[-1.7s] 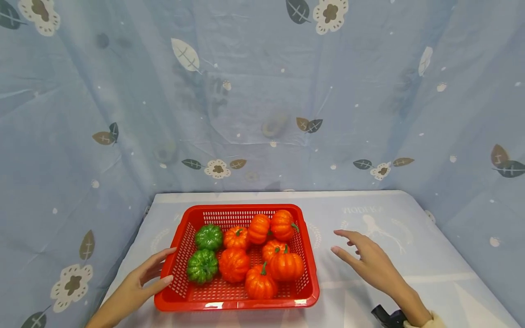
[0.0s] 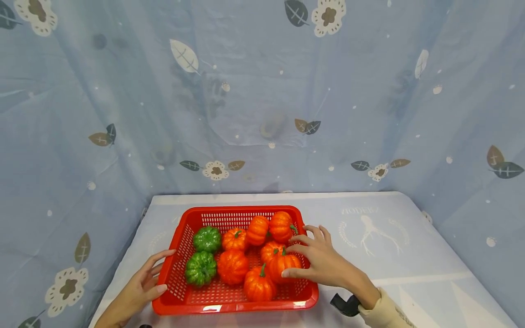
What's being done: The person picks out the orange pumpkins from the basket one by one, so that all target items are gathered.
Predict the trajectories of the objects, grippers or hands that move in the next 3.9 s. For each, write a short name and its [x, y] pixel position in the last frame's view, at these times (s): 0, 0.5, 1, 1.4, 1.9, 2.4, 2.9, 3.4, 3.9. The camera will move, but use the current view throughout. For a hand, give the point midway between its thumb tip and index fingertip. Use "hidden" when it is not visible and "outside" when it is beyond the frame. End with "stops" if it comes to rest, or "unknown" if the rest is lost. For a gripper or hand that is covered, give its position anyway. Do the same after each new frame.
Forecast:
orange pumpkin: [284, 267] [283, 271] [289, 252] [301, 239] [316, 223] [332, 214] [335, 215] stops
right hand: [282, 264] [278, 272] [285, 255] [297, 241] [314, 223] [330, 214] [334, 215] [335, 217] [339, 212]

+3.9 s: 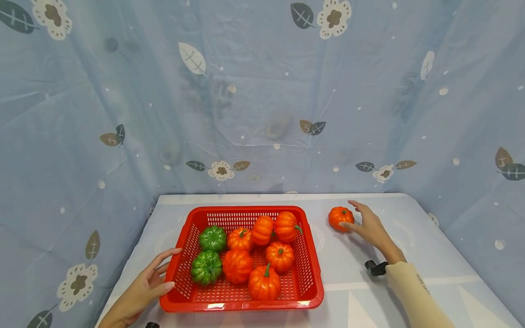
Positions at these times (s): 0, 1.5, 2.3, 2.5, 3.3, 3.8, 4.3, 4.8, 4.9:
orange pumpkin: [237, 265] [237, 265] [237, 265] [237, 265] [236, 267] [236, 277] [242, 281] [240, 274] [240, 270]
right hand: [344, 213] [284, 216] [242, 244] [235, 254] [228, 265] [229, 277] [230, 283] [230, 276] [231, 270]

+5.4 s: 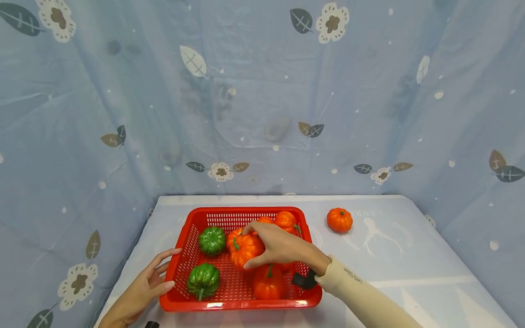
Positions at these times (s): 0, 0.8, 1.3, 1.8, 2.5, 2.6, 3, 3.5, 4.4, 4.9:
orange pumpkin: [247, 251] [264, 240] [278, 236] [293, 233] [321, 226] [325, 225] [341, 223] [360, 223] [369, 221] [366, 221]
right hand: [240, 253] [257, 239] [272, 233] [290, 232] [320, 225] [324, 224] [340, 222] [360, 223] [371, 218] [369, 220]

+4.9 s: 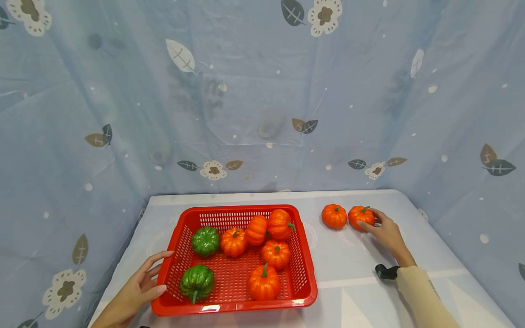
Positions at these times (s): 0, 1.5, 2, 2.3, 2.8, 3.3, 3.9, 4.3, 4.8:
right hand: [364, 216] [310, 201] [283, 216] [276, 222] [273, 225] [268, 221] [262, 221] [265, 218] [272, 217]

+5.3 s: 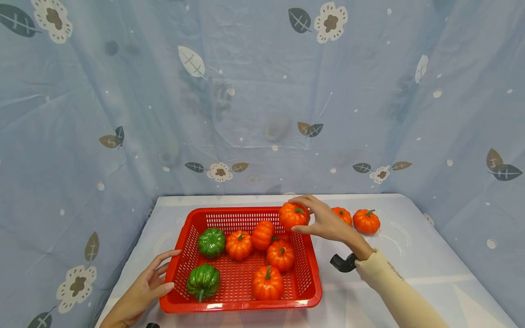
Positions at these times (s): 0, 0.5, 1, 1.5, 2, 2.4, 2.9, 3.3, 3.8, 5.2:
orange pumpkin: [294, 217] [309, 216] [329, 221] [356, 229] [382, 232] [397, 229] [395, 223] [392, 221] stops
right hand: [288, 217] [302, 216] [323, 221] [350, 227] [376, 229] [392, 227] [393, 219] [391, 217] [388, 208] [302, 208]

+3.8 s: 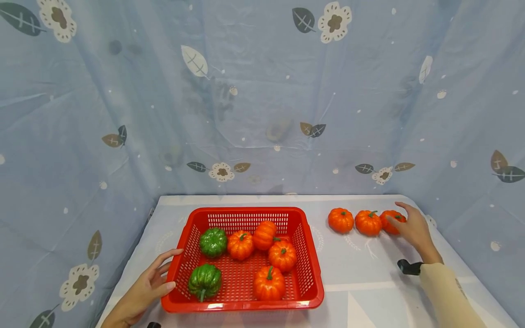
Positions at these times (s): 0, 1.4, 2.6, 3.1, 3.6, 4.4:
right hand: [391, 210] [304, 209] [260, 231] [260, 240] [254, 233] [253, 237]

